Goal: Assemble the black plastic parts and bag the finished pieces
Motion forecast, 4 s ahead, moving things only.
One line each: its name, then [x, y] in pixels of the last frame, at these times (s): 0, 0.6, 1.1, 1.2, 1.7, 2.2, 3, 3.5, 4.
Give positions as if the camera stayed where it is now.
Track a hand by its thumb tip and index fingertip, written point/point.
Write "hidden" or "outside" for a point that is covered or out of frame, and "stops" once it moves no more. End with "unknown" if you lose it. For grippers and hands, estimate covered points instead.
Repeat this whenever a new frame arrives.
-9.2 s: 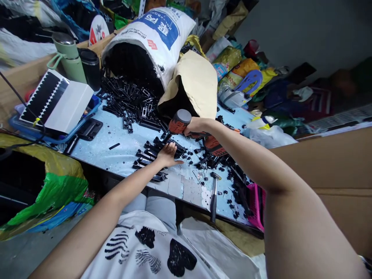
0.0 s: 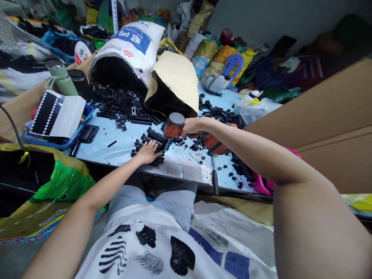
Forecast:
orange and grey cordless drill: [192, 133] [187, 138] [185, 146] [186, 145] [234, 164] [233, 158] [238, 156] stops
small bunch of assembled black plastic pieces: [145, 158] [145, 158] [145, 158] [145, 158] [145, 158] [145, 158] [142, 158] [121, 160] [112, 170]
left hand: [162, 152]/[158, 144] [158, 164]/[155, 149] [157, 165]/[156, 151] [157, 165]/[156, 151] [161, 163]/[160, 157] [163, 162]/[162, 160] [137, 159]/[135, 156] [113, 140]/[120, 150] [105, 149]/[113, 160]
right hand: [181, 139]/[182, 136] [177, 148]/[175, 144] [174, 155]/[176, 150] [175, 155]/[177, 151] [230, 158]/[230, 153] [237, 148]/[242, 150] [148, 165]/[150, 159] [137, 165]/[132, 161] [130, 180]/[128, 182]

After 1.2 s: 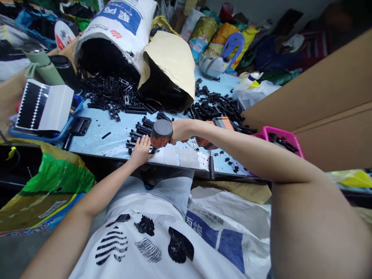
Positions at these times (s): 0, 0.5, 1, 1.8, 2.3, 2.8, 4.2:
orange and grey cordless drill: [181, 133] [230, 148] [229, 143] [233, 141] stops
small bunch of assembled black plastic pieces: [138, 149] [138, 149] [138, 149] [137, 148] [113, 151] [104, 160] hidden
left hand: [153, 155]/[151, 141] [156, 152]/[155, 146] [158, 151]/[157, 149] [130, 150]/[130, 146] [102, 131]/[111, 141] [94, 140]/[104, 150] [141, 130]/[138, 134]
right hand: [169, 143]/[171, 139] [225, 141]/[225, 137] [232, 131]/[237, 133] [144, 155]/[145, 149] [128, 154]/[124, 151] [123, 169]/[121, 171] [154, 122]/[150, 121]

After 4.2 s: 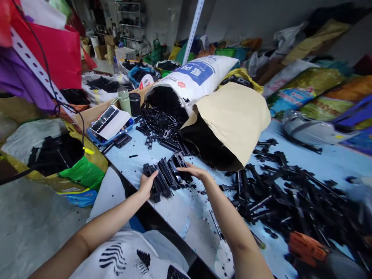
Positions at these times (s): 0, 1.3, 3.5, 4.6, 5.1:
large bunch of assembled black plastic pieces: [167, 176] [52, 154] hidden hidden hidden
handful of loose black plastic parts: hidden hidden hidden [279, 153] [274, 162]
left hand: [158, 170]/[155, 171] [42, 140]/[25, 137] unknown
right hand: [177, 168]/[176, 164] [52, 155]/[57, 143] [172, 212]/[180, 205] [262, 140]/[261, 140] [249, 156]/[250, 156]

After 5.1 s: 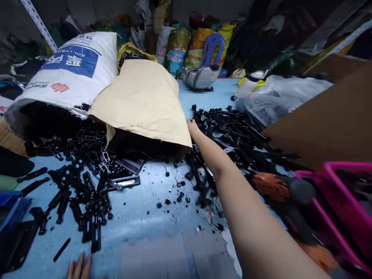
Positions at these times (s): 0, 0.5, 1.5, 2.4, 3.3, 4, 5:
handful of loose black plastic parts: [198, 122] [171, 182] [169, 204] stops
long ribbed black plastic piece: hidden hidden [160, 249] outside outside outside outside
right hand: [181, 128]/[182, 126] [167, 170]/[168, 166] [162, 232]/[165, 229] outside/[169, 278] outside outside/[138, 253] outside/[133, 271]

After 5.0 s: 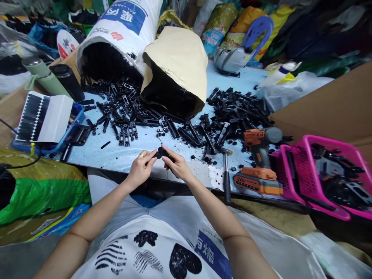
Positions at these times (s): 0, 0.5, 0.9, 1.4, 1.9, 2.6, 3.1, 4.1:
long ribbed black plastic piece: [163, 154] [159, 160] [149, 153] [160, 164] [157, 164] [151, 166] [149, 165] [153, 161]
slotted black plastic strip: [159, 153] [155, 154] [148, 151] [150, 161] [147, 164] [157, 168] [157, 166] [146, 165]
long black plastic bar: hidden hidden hidden hidden [186, 131] [179, 170] [177, 168] [176, 171]
left hand: [154, 157]/[158, 148] [151, 156]/[154, 146] [146, 153]/[150, 143] [152, 162]/[152, 150] [158, 166]/[161, 161] [162, 173]/[161, 160] [163, 173]/[161, 162] [139, 153]/[138, 152]
right hand: [163, 158]/[160, 145] [158, 159]/[155, 146] [152, 158]/[152, 143] [171, 145]/[170, 137] [186, 139]/[189, 135] [171, 171]/[171, 169] [170, 170]/[172, 167] [170, 142]/[168, 140]

